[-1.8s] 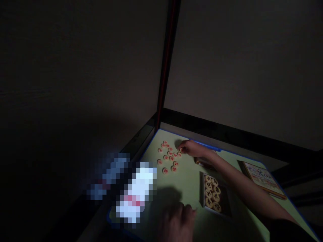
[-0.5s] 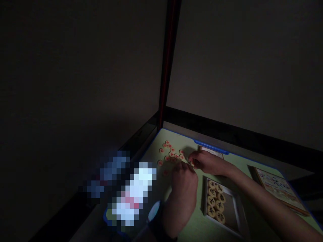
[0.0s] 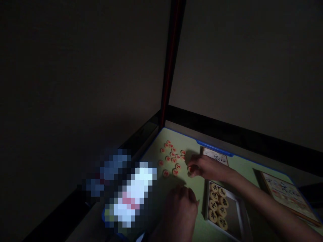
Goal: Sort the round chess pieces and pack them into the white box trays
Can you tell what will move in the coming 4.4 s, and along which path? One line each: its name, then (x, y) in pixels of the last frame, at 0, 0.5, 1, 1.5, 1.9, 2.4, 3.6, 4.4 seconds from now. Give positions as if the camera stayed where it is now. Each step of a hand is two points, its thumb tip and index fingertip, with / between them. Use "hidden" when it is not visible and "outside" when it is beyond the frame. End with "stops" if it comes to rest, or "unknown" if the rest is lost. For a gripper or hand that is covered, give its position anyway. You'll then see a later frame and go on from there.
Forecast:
round wooden chess piece with red character: (191, 169) (190, 169) (202, 175) (217, 183) (224, 186) (218, 177) (220, 184) (226, 193)
round wooden chess piece with red character: hidden hidden (192, 153) (233, 197) (233, 200) (227, 202) (223, 193) hidden
left hand: (191, 200)/(189, 197) (182, 177)/(185, 175) (188, 171)/(188, 171) (215, 183)/(221, 180) (222, 186)/(228, 182) (215, 178)/(220, 174) (216, 184)/(224, 181) (223, 195)/(229, 179)

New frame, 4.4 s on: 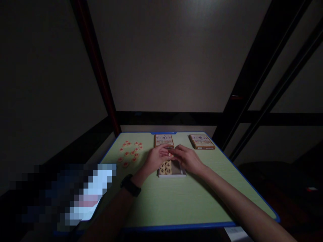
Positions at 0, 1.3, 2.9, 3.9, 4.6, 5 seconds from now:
round wooden chess piece with red character: hidden hidden hidden hidden (155, 143) (176, 147)
left hand: (170, 157)/(171, 146) (159, 154)/(165, 152) (117, 162)/(122, 159) (138, 149)/(140, 148) (154, 144)/(155, 145) (179, 151)/(176, 148)
right hand: (172, 157)/(168, 151) (175, 159)/(170, 154) (180, 152)/(175, 151) (180, 153)/(175, 152) (179, 151)/(174, 149) (177, 151)/(174, 147)

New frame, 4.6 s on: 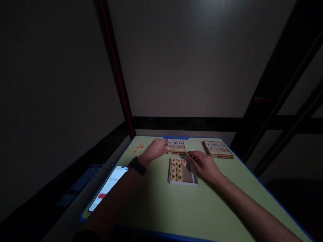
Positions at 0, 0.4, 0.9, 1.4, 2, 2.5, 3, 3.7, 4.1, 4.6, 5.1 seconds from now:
round wooden chess piece with red character: (166, 148) (187, 154) (191, 154) (190, 161) hidden hidden hidden hidden hidden hidden hidden
round wooden chess piece with red character: hidden hidden (174, 150) (178, 151) (179, 152) (179, 154) (185, 156) (189, 162) (190, 165) (189, 164) hidden
left hand: (165, 149)/(166, 150) (190, 158)/(188, 154) (180, 152)/(176, 149) (182, 152)/(179, 150) (182, 154)/(180, 152) (182, 152)/(181, 153) (186, 155)/(185, 150) (186, 163)/(186, 157) (180, 158)/(183, 155) (169, 147)/(175, 145) (137, 148)/(140, 148)
right hand: (190, 158)/(186, 155) (189, 157)/(185, 153) (187, 158)/(187, 153) (192, 161)/(188, 159) (192, 165)/(188, 165) (191, 164)/(186, 158) (187, 159)/(185, 156) (193, 164)/(189, 163) (192, 164)/(187, 163) (192, 158)/(188, 158) (189, 160)/(187, 163)

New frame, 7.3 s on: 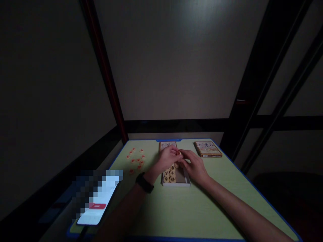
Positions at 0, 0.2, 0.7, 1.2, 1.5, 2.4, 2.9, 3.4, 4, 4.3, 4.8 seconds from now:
round wooden chess piece with red character: (178, 153) (182, 154) (182, 163) (182, 170) (181, 173) (178, 171) (177, 170) hidden hidden hidden hidden
round wooden chess piece with red character: hidden hidden (169, 152) (170, 153) (169, 153) (169, 153) (171, 153) (178, 159) (177, 170) stops
left hand: (184, 157)/(178, 152) (179, 154)/(174, 149) (174, 151)/(173, 150) (171, 149)/(171, 150) (172, 149)/(172, 151) (172, 150)/(172, 152) (175, 151)/(173, 152) (179, 157)/(178, 155) (169, 154)/(171, 153) (170, 156)/(173, 155) (170, 156)/(173, 155)
right hand: (180, 159)/(177, 151) (182, 156)/(179, 150) (181, 159)/(175, 156) (178, 182)/(181, 172) (182, 177)/(181, 175) (179, 170)/(181, 171) (180, 165)/(182, 166) (178, 161)/(180, 160) (179, 171)/(180, 170) stops

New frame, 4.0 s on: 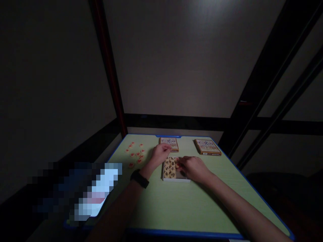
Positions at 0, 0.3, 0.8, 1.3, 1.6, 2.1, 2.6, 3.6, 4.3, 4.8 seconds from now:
left hand: (170, 150)/(172, 149) (170, 152)/(173, 151) (170, 152)/(173, 151) (170, 150)/(173, 149) (158, 143)/(162, 142) (131, 147)/(131, 144) unknown
right hand: (179, 167)/(180, 166) (179, 167)/(180, 166) (179, 166)/(179, 164) (181, 165)/(179, 164) (180, 160)/(181, 163) (180, 159)/(183, 164) (179, 159)/(182, 164) (182, 158)/(177, 147) (184, 154)/(181, 150) (179, 157)/(181, 155)

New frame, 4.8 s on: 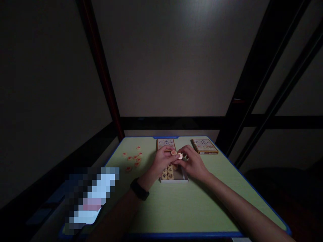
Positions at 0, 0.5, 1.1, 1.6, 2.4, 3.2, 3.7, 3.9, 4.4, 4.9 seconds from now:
round wooden chess piece with red character: (180, 156) (181, 165) hidden hidden hidden hidden hidden hidden hidden hidden
round wooden chess piece with red character: (174, 153) (171, 152) (173, 153) (174, 153) (174, 154) (180, 161) (180, 166) stops
left hand: (181, 155)/(173, 151) (178, 156)/(171, 151) (180, 157)/(174, 152) (178, 159)/(175, 151) (178, 159)/(177, 151) (174, 159)/(176, 149) (168, 151)/(169, 148) (168, 151)/(169, 148) (148, 151)/(150, 151) (128, 171)/(132, 165)
right hand: (175, 158)/(178, 156) (180, 165)/(183, 166) (182, 167)/(181, 165) (182, 166)/(181, 165) (183, 164)/(182, 164) (181, 163)/(180, 161) (183, 167)/(179, 163) (183, 167)/(180, 164) (183, 157)/(179, 155) (184, 156)/(180, 155)

